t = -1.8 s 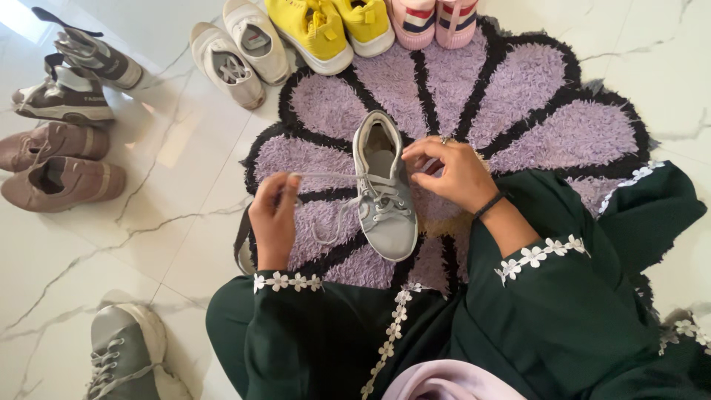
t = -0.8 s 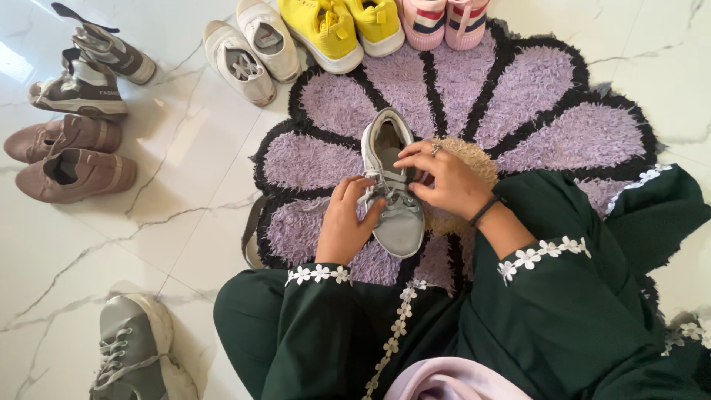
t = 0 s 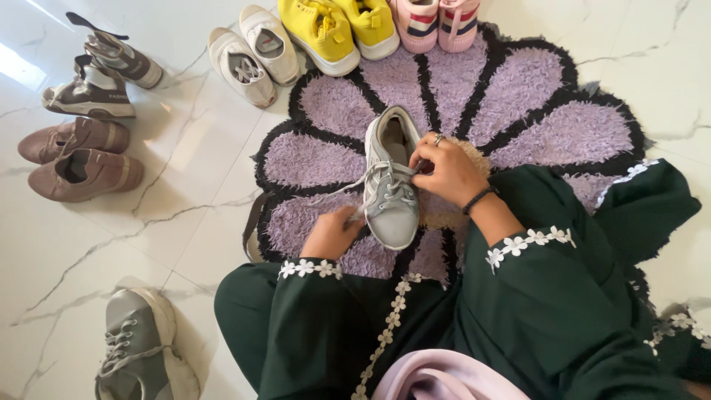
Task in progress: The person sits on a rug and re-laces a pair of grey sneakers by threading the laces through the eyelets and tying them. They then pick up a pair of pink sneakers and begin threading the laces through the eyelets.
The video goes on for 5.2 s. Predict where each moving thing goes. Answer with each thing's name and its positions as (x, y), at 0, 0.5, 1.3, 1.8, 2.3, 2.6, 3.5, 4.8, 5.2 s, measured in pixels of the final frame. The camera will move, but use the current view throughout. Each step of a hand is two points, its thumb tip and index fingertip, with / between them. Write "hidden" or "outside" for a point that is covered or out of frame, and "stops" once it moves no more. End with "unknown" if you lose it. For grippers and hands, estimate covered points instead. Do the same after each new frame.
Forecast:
grey sneaker with laces: (391, 181) (394, 178) (401, 178) (398, 179) (395, 163) (390, 162) (392, 175) (391, 180) (395, 182)
left hand: (360, 222)/(355, 208) (277, 186)/(274, 166) (396, 163)/(401, 158) (407, 159)/(411, 144) (405, 179)/(406, 141) (415, 212)/(408, 169) (373, 199)/(350, 183) (359, 177)/(373, 155) (394, 196)/(381, 161)
right hand: (415, 176)/(415, 167) (413, 172)/(412, 159) (416, 156)/(416, 147) (421, 152)/(415, 149) (418, 160)/(420, 149) (487, 120)/(490, 119) (458, 136)/(445, 142) (426, 166)/(421, 151) (426, 168)/(422, 154)

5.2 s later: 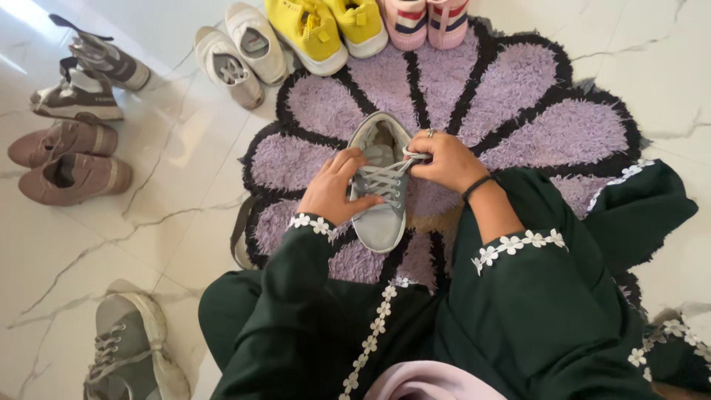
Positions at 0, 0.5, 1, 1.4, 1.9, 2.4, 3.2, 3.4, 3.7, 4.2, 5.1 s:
grey sneaker with laces: (380, 183) (383, 184) (384, 183) (382, 187) (381, 182) (350, 206) (363, 202) (360, 203) (356, 194) (366, 182) (369, 186)
left hand: (379, 198)/(365, 162) (377, 174)/(363, 164) (374, 181)/(365, 165) (380, 184)/(377, 161) (384, 197)/(379, 174) (346, 233)/(334, 209) (347, 247)/(355, 218) (342, 249)/(352, 223) (340, 211)/(343, 199) (343, 198)/(326, 180) (287, 163)/(293, 164)
right hand: (413, 169)/(409, 154) (409, 161)/(411, 146) (403, 169)/(391, 132) (398, 172)/(392, 130) (395, 183)/(396, 138) (348, 205)/(342, 175) (381, 213)/(366, 183) (376, 214)/(358, 181) (372, 199)/(355, 174) (402, 175)/(398, 161) (444, 167)/(435, 161)

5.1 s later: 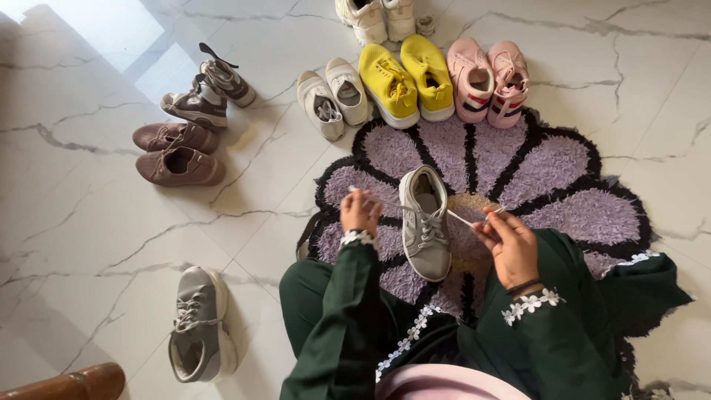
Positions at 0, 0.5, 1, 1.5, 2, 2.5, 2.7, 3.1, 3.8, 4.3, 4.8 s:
left hand: (356, 192)/(359, 193) (407, 211)/(408, 204) (441, 252)/(434, 238) (424, 238)/(424, 232) (428, 258)/(426, 251) (431, 256)/(437, 253) (428, 245)/(433, 243) (423, 230)/(429, 221) (416, 225)/(416, 214) (353, 211)/(348, 197) (416, 225)/(420, 205)
right hand: (495, 218)/(487, 213) (468, 213)/(476, 185) (472, 225)/(468, 200) (445, 276)/(433, 265) (446, 262)/(442, 253) (453, 256)/(447, 245) (452, 263)/(439, 243) (459, 257)/(442, 228) (470, 247)/(451, 227) (535, 222)/(515, 213) (476, 229)/(471, 217)

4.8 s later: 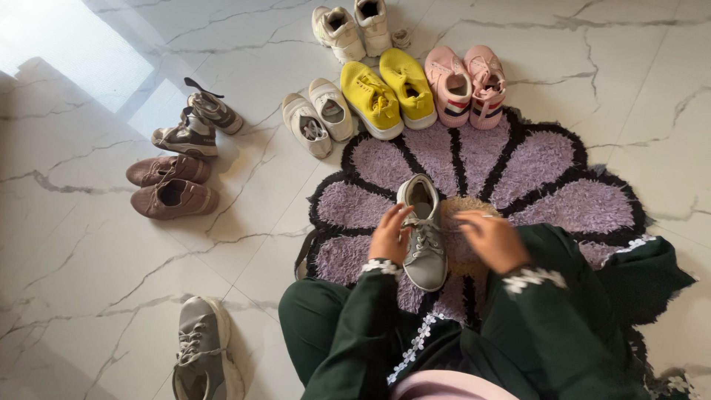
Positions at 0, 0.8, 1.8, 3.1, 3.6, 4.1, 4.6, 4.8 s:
left hand: (407, 230)/(409, 211) (394, 225)/(396, 226) (395, 217)/(398, 223) (423, 227)/(424, 205) (419, 227)/(413, 217) (416, 228)/(398, 215) (411, 228)/(406, 218) (413, 228)/(413, 217)
right hand: (466, 228)/(459, 217) (457, 220)/(460, 216) (461, 198)/(460, 214) (433, 214)/(429, 208) (420, 220)/(418, 216) (425, 230)/(421, 223) (431, 242)/(423, 236) (432, 239)/(423, 224)

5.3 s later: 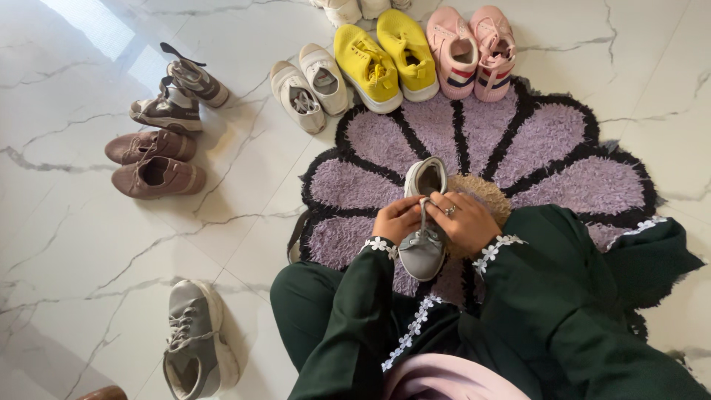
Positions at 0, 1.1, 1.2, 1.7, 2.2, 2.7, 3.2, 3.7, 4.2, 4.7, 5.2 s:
grey sneaker with laces: (423, 220) (421, 217) (420, 217) (418, 212) (382, 183) (339, 186) (220, 243) (213, 295) (220, 294) (215, 294) (227, 294)
left hand: (418, 209)/(423, 199) (377, 198)/(380, 197) (374, 200)/(377, 199) (399, 198)/(414, 183) (371, 211)/(352, 209) (339, 220)/(326, 215) (241, 272)/(228, 270) (232, 333)/(220, 332) (234, 324)/(218, 340) (220, 326)/(195, 335) (351, 230)/(330, 207)
right hand: (445, 221)/(430, 204) (474, 207)/(477, 202) (476, 203)/(484, 199) (468, 206)/(474, 190) (470, 197)/(475, 189) (470, 201)/(472, 193) (378, 225)/(377, 218) (236, 328)/(222, 307) (254, 332)/(238, 307) (254, 328)/(241, 307) (368, 233)/(365, 208)

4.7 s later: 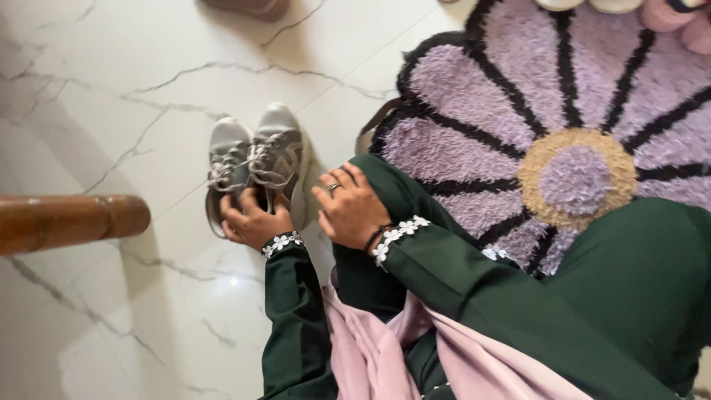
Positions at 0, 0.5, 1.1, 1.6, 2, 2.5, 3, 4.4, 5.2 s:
pink sneaker with striped heel: (669, 13) (669, 13) (669, 13) (669, 13) (669, 13) (669, 13) (669, 13) (535, 114) (539, 123)
pink sneaker with striped heel: (700, 31) (700, 31) (700, 31) (700, 31) (700, 31) (700, 31) (700, 31) (584, 122) (564, 131)
left hand: (277, 196)/(251, 194) (454, 155)/(446, 118) (511, 136)/(500, 104) (531, 173)/(495, 109) (521, 170)/(488, 118) (514, 173)/(487, 120) (548, 151)/(540, 95) (430, 182)/(428, 170) (497, 214)/(512, 174)
right hand: (322, 213)/(315, 186) (468, 167)/(478, 138) (521, 166)/(539, 134) (503, 199)/(530, 138) (507, 206)/(529, 145) (499, 215)/(529, 149) (627, 117)/(658, 87) (520, 157)/(544, 160) (520, 193)/(539, 176)

